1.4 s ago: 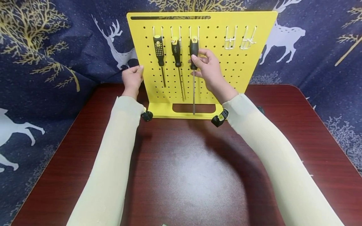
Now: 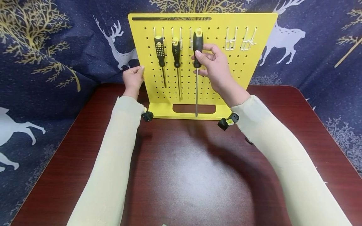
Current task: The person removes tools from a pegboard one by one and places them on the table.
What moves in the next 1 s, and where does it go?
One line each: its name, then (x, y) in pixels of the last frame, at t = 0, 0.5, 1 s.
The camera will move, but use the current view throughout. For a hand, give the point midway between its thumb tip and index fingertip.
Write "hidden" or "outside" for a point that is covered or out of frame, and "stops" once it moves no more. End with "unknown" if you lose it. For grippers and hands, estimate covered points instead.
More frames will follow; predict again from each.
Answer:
black and yellow flathead screwdriver: (197, 66) (204, 69) (224, 83)
right hand: (196, 49) (202, 51) (224, 67)

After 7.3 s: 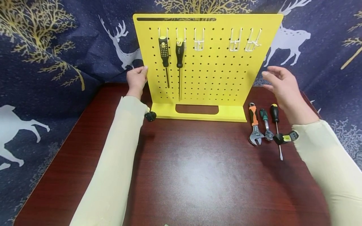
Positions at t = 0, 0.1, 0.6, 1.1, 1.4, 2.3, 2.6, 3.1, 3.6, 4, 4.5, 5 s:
right hand: (264, 69) (255, 68) (220, 58) (197, 58) (187, 59) (178, 57) (176, 57) (174, 59) (173, 61) (172, 60) (172, 59) (174, 62)

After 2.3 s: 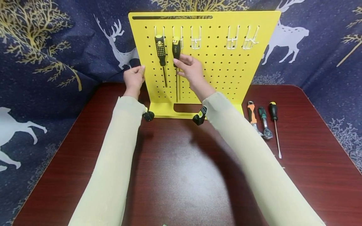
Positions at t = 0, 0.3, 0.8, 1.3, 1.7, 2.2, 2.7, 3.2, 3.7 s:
black and yellow flathead screwdriver with white logo: (176, 66) (176, 67) (175, 69) (173, 70) (173, 70) (173, 70) (175, 72) (184, 78) (205, 88)
right hand: (174, 56) (173, 56) (171, 58) (169, 60) (169, 59) (168, 58) (171, 61) (181, 67) (203, 78)

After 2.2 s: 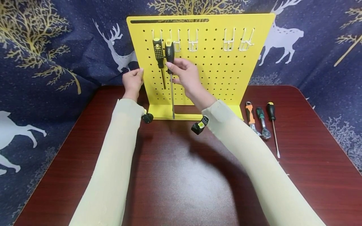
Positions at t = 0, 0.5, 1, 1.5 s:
black and yellow flathead screwdriver with white logo: (171, 72) (173, 74) (182, 80) (203, 90)
right hand: (166, 61) (169, 63) (178, 69) (200, 79)

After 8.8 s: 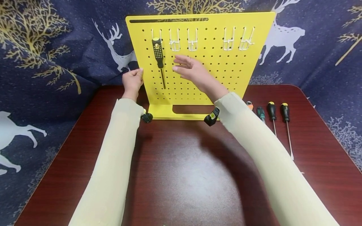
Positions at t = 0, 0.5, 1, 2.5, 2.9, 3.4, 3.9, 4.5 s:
screwdriver with yellow-dotted black handle: (159, 63) (159, 63) (158, 64) (159, 70) (159, 70) (160, 70) (173, 78) (216, 89)
right hand: (172, 61) (162, 55) (158, 56) (156, 59) (157, 60) (158, 60) (172, 68) (216, 80)

